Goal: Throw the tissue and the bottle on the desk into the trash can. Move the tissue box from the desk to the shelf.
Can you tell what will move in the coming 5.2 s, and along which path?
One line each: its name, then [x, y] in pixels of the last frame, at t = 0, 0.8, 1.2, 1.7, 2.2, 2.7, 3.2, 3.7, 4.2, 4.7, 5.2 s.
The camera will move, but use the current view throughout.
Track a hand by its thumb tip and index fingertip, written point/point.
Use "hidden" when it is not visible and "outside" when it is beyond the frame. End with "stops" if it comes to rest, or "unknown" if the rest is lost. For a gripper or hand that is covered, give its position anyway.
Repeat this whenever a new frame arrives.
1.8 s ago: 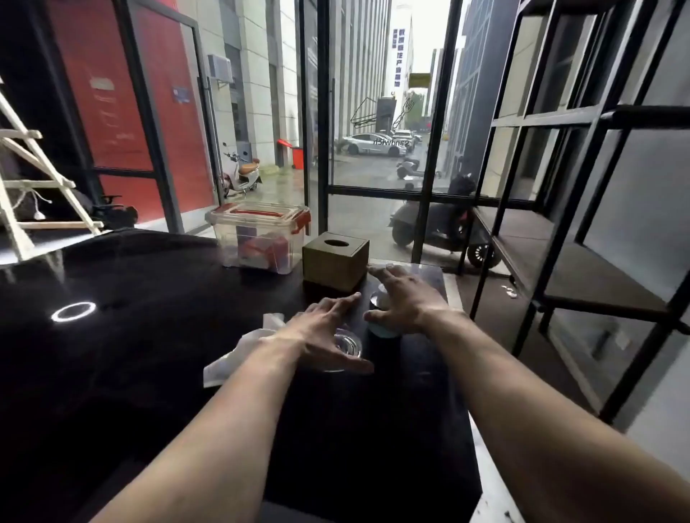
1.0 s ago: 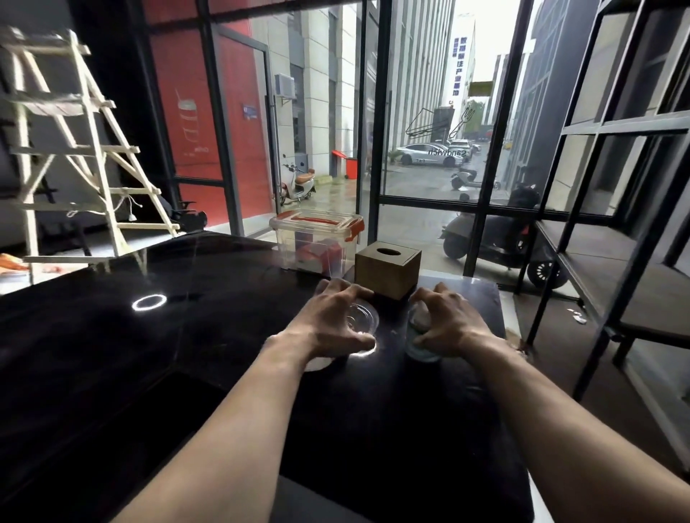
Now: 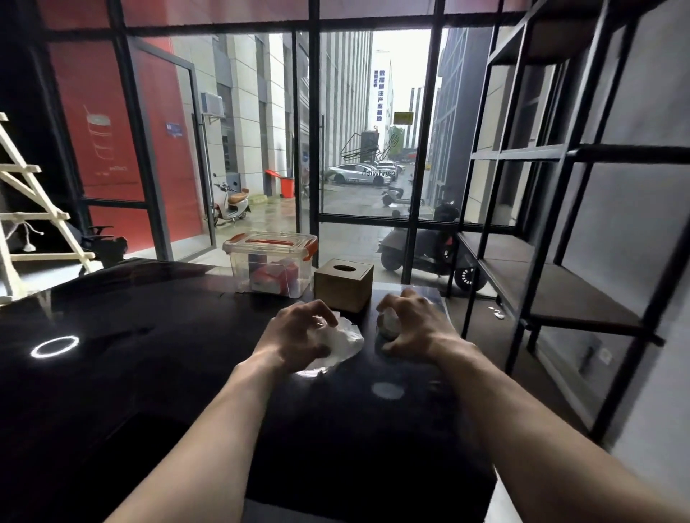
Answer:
crumpled white tissue: [336, 344] [582, 364] outside [554, 402] [475, 467] outside outside outside hidden hidden hidden
small clear plastic bottle: [389, 327] [608, 368] outside [585, 419] [506, 463] outside hidden hidden hidden hidden hidden
left hand: [329, 354]/[336, 326] [536, 362]/[550, 333] [636, 392]/[651, 367] [536, 410]/[539, 393] [476, 472]/[475, 459] outside outside [497, 480]/[463, 454] [583, 447]/[537, 403] [654, 480]/[583, 404] [471, 382]/[419, 334]
right hand: [382, 347]/[378, 307] [598, 387]/[588, 338] outside/[678, 365] [578, 433]/[564, 397] [505, 477]/[493, 452] outside/[471, 518] outside/[480, 519] [509, 481]/[493, 455] [580, 439]/[560, 402] [644, 466]/[607, 406] [484, 390]/[464, 342]

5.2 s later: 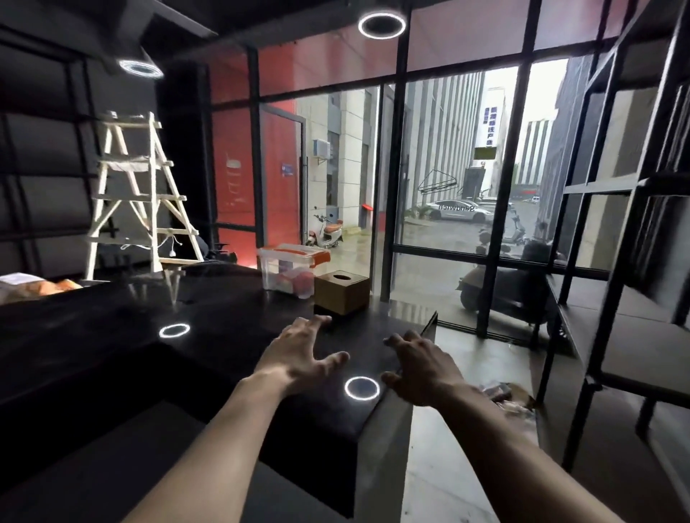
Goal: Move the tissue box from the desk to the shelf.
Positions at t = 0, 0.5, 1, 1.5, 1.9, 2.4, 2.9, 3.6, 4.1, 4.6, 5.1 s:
wooden tissue box: [342, 291] [342, 291] [342, 290] [346, 294] [374, 297] [497, 337] [603, 377] [584, 338] [556, 298] [544, 273] [557, 266]
left hand: [348, 354]/[329, 315] [321, 284]/[306, 273] [328, 269]/[322, 274] [334, 274]/[337, 282] [360, 275]/[362, 279] [486, 311]/[474, 308] [593, 344]/[573, 337] [577, 312]/[562, 311] [550, 279]/[540, 280] [543, 257]/[534, 260] [554, 257]/[551, 257]
right hand: [380, 374]/[383, 335] [351, 295]/[366, 288] [355, 278]/[370, 290] [349, 276]/[362, 286] [379, 278]/[391, 283] [521, 316]/[529, 318] [643, 357]/[648, 357] [608, 321]/[611, 322] [571, 283]/[575, 287] [555, 263]/[557, 266] [566, 257]/[573, 261]

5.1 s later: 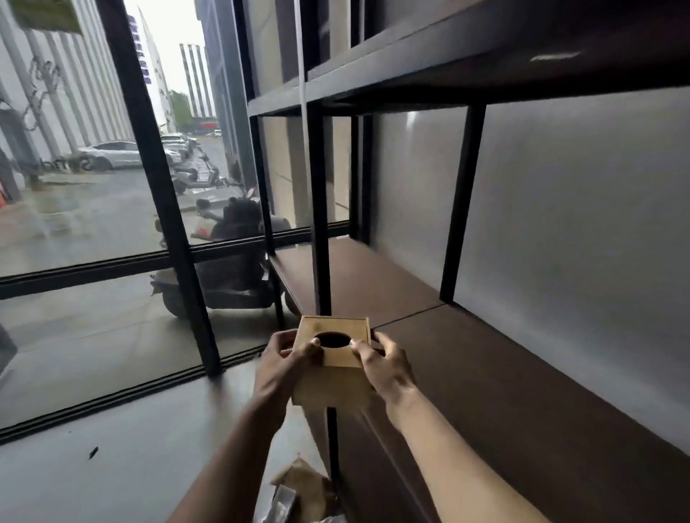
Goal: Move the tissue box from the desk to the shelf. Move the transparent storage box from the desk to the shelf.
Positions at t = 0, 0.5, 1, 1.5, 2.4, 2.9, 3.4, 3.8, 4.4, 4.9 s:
wooden tissue box: [332, 361] [439, 352] [437, 391] [434, 410] [430, 415] stops
left hand: [318, 341]/[305, 334] [432, 337]/[426, 326] [434, 381]/[434, 372] [419, 404]/[429, 392] [417, 434]/[452, 392] outside unknown
right hand: [355, 338]/[366, 329] [457, 351]/[468, 353] [455, 394]/[472, 402] [444, 409]/[475, 424] [431, 448]/[479, 440] outside unknown

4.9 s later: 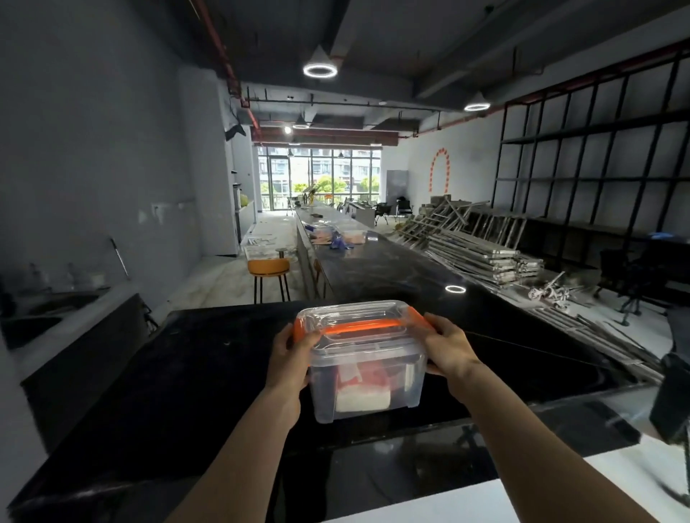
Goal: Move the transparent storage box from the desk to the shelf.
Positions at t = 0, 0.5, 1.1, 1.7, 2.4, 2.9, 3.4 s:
transparent storage box with orange handle: [363, 359] [304, 351] outside hidden hidden hidden hidden
left hand: [325, 330]/[304, 321] [257, 332]/[224, 318] unknown
right hand: [401, 312]/[421, 315] [343, 311]/[362, 303] outside unknown

